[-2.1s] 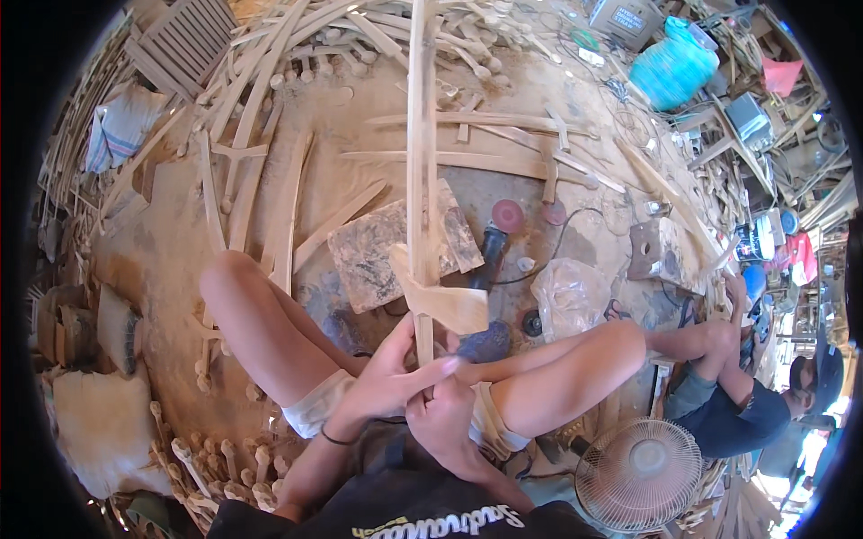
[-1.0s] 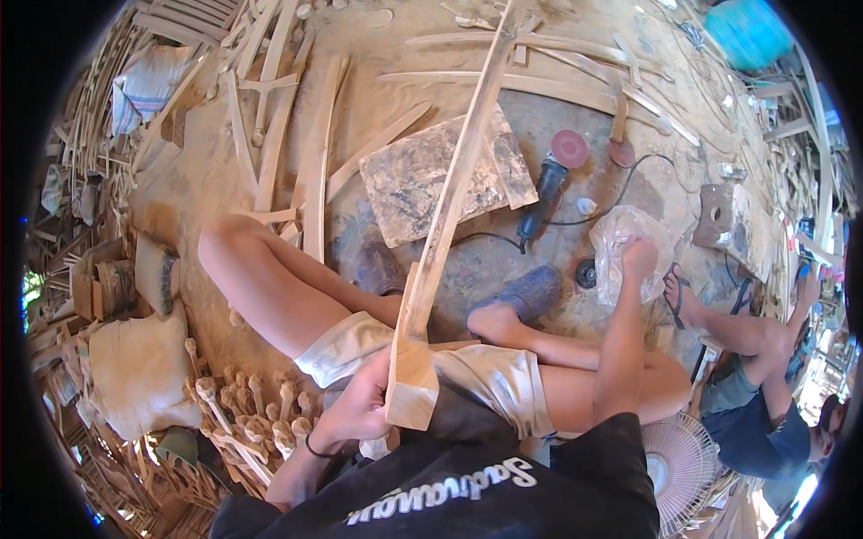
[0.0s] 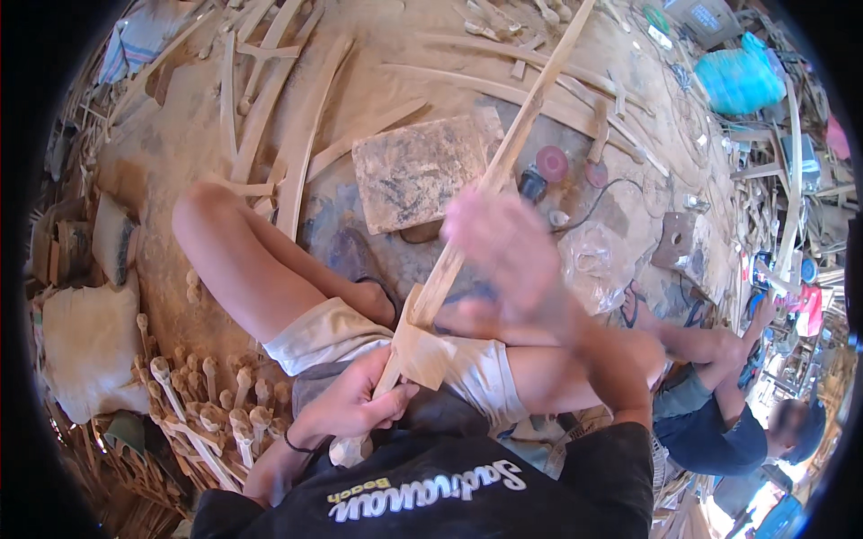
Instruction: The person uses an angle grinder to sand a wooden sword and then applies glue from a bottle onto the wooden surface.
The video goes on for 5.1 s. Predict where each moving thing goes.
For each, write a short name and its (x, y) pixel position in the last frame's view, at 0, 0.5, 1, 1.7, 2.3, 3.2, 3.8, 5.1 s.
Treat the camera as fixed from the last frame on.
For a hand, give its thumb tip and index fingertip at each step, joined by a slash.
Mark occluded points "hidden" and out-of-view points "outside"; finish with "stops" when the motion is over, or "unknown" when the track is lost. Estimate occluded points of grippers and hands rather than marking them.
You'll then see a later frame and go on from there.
wooden sword: (494, 182) (447, 191) (448, 198) (467, 223) (468, 229) (457, 222) (363, 214) (463, 229)
small white glue bottle: (558, 218) (558, 218) (561, 223) (555, 262) (542, 274) (567, 214) (473, 222) (530, 266)
left hand: (411, 398)/(417, 380) (406, 363)/(409, 346) (398, 352)/(392, 312) (414, 403)/(420, 365) (407, 409)/(425, 362) (406, 400)/(412, 366) (371, 372)/(351, 351) (400, 403)/(416, 358)
right hand: (458, 297)/(447, 234) (578, 210)/(584, 192) (550, 217)/(563, 217) (533, 275)/(554, 244) (510, 297)/(530, 267) (545, 232)/(551, 204) (464, 224)/(482, 221) (509, 275)/(532, 246)

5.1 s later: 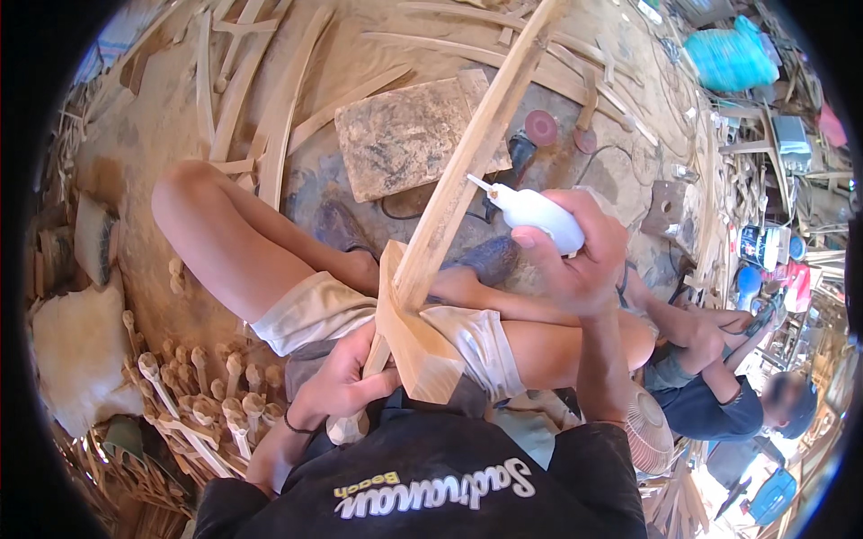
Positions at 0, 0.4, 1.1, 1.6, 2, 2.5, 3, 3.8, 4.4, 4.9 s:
wooden sword: (456, 189) (457, 192) (453, 192) (455, 190) (458, 189) (452, 182) (405, 135) (401, 140) (418, 130) (415, 143)
small white glue bottle: (539, 218) (535, 218) (532, 215) (531, 226) (519, 251) (576, 159) (487, 131) (466, 130) stops
left hand: (398, 378)/(412, 329) (399, 383)/(416, 331) (400, 381)/(415, 328) (410, 388)/(415, 322) (408, 387)/(416, 324) (404, 359)/(406, 311) (376, 308)/(361, 285) (383, 286)/(369, 257) (391, 314)/(384, 287) (379, 341)/(367, 313)
right hand: (511, 232)/(534, 201) (515, 234)/(537, 205) (511, 244)/(533, 209) (504, 254)/(528, 224) (490, 284)/(512, 248) (571, 177)/(563, 164) (467, 148)/(477, 130) (563, 215)/(567, 219) (458, 159)/(446, 133) (430, 203)/(415, 139)

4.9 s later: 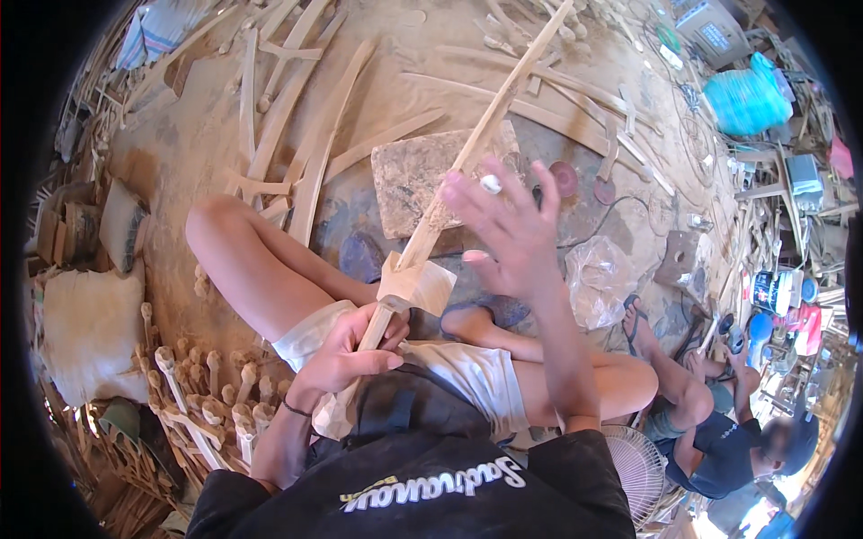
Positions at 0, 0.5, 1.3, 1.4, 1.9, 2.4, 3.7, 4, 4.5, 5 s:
wooden sword: (448, 195) (463, 179) (464, 179) (462, 184) (462, 203) (464, 214) (459, 196) (449, 194) (440, 198) (442, 205)
small white glue bottle: (491, 183) (491, 183) (491, 183) (491, 183) (491, 183) (491, 183) (491, 183) (491, 183) (501, 176) (502, 276)
left hand: (400, 367)/(392, 341) (405, 374)/(394, 346) (413, 369)/(406, 340) (409, 373)/(405, 342) (396, 350)/(385, 315) (405, 349)/(394, 320) (401, 339)/(396, 303) (394, 337)/(389, 306) stops
right hand: (457, 252)/(449, 193) (455, 264)/(447, 200) (520, 260)/(536, 207) (489, 249)/(494, 205) (611, 240)/(611, 243) (580, 270)/(585, 278) (513, 258)/(462, 245) (519, 243)/(494, 226) (493, 185)/(508, 170) (496, 286)/(508, 267)

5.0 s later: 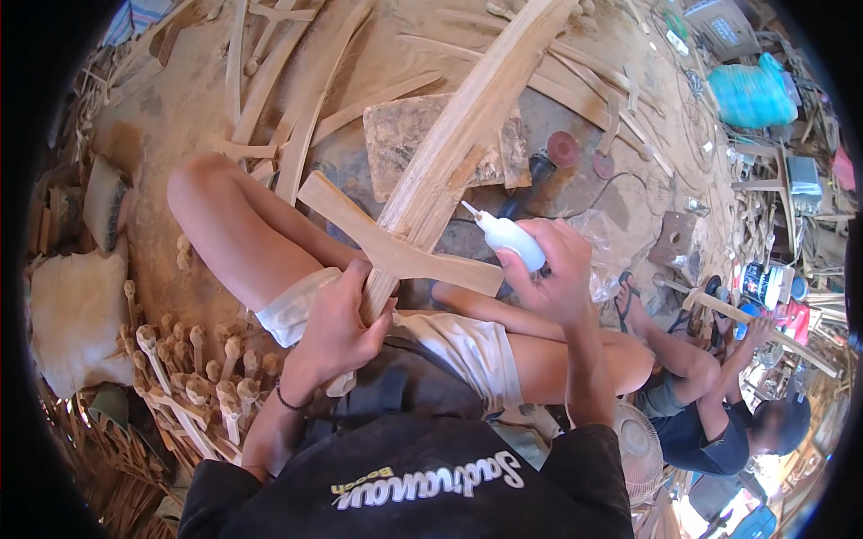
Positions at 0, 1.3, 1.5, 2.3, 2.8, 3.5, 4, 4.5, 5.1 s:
wooden sword: (442, 164) (412, 127) (415, 124) (445, 145) (447, 153) (442, 155) (459, 154) (441, 122) (335, 138)
small white glue bottle: (511, 241) (493, 156) (484, 154) stops
left hand: (387, 306)/(379, 275) (374, 293)/(368, 246) (376, 295)/(370, 252) (392, 307)/(388, 266) (387, 309)/(384, 282) (392, 308)/(387, 278) (405, 311)/(391, 279) (434, 258)/(414, 236) (365, 234)/(342, 223)
right hand: (499, 253)/(514, 233) (498, 167)/(508, 153) (574, 227)/(573, 227) (613, 196)/(619, 194) (520, 206)/(485, 179) (540, 196)/(503, 153) (585, 233)/(580, 233) (563, 231)/(565, 234) (568, 244)/(573, 252)

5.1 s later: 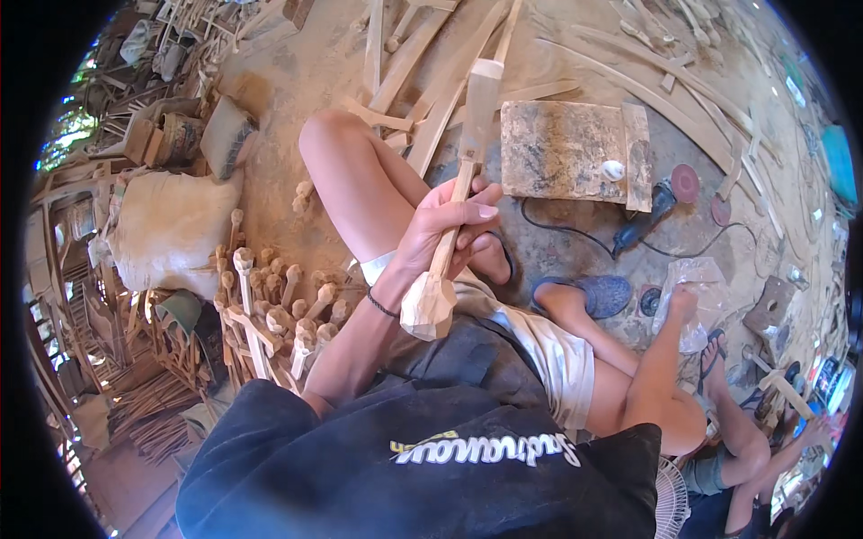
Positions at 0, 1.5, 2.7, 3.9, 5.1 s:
wooden sword: (479, 115) (467, 2) (463, 17) stops
left hand: (492, 209)/(473, 194) (509, 43)/(485, 30) (500, 40)/(482, 23) (496, 47)/(476, 38) (502, 59)/(476, 46)
right hand: (680, 284)/(682, 294) (564, 131)/(571, 118) (480, 132)/(481, 88) (467, 162)/(521, 107) (631, 198)/(653, 199)

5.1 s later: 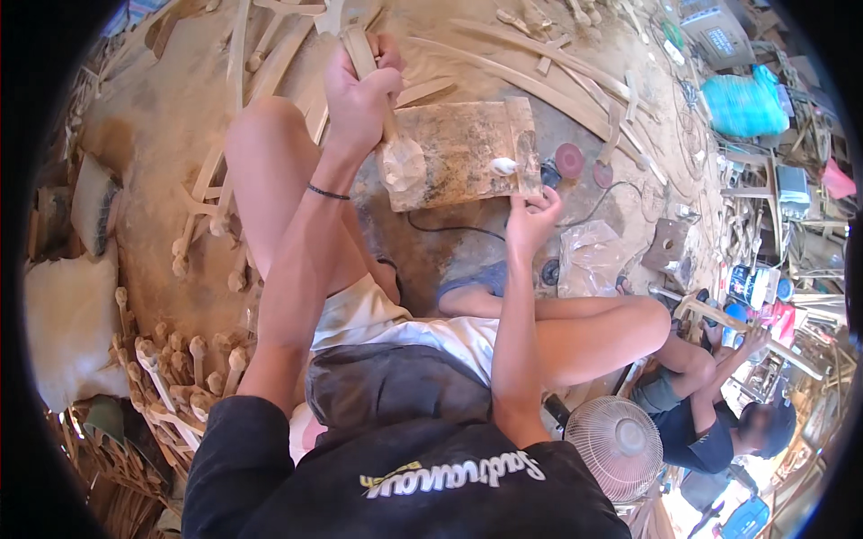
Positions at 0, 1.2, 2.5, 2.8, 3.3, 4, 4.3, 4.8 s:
wooden sword: (353, 40) (359, 62) (384, 106) (382, 104) (372, 94) (325, 39) (364, 67) (390, 50)
small white glue bottle: (503, 166) (446, 197) (457, 217) (458, 219) (471, 210) (498, 175) stops
left hand: (397, 80)/(370, 67) (392, 80)/(370, 57) (387, 71)/(365, 55) (385, 68)/(362, 52) (373, 66)/(358, 52) (361, 63)/(345, 68) (382, 68)/(376, 58) (420, 86)/(404, 64)
right hand: (519, 192)/(539, 187) (417, 198)/(451, 196) (429, 216)/(459, 214) (432, 216)/(459, 215) (450, 211)/(466, 208) (548, 212)/(553, 203) (580, 253)/(582, 258) (591, 238)/(593, 241)

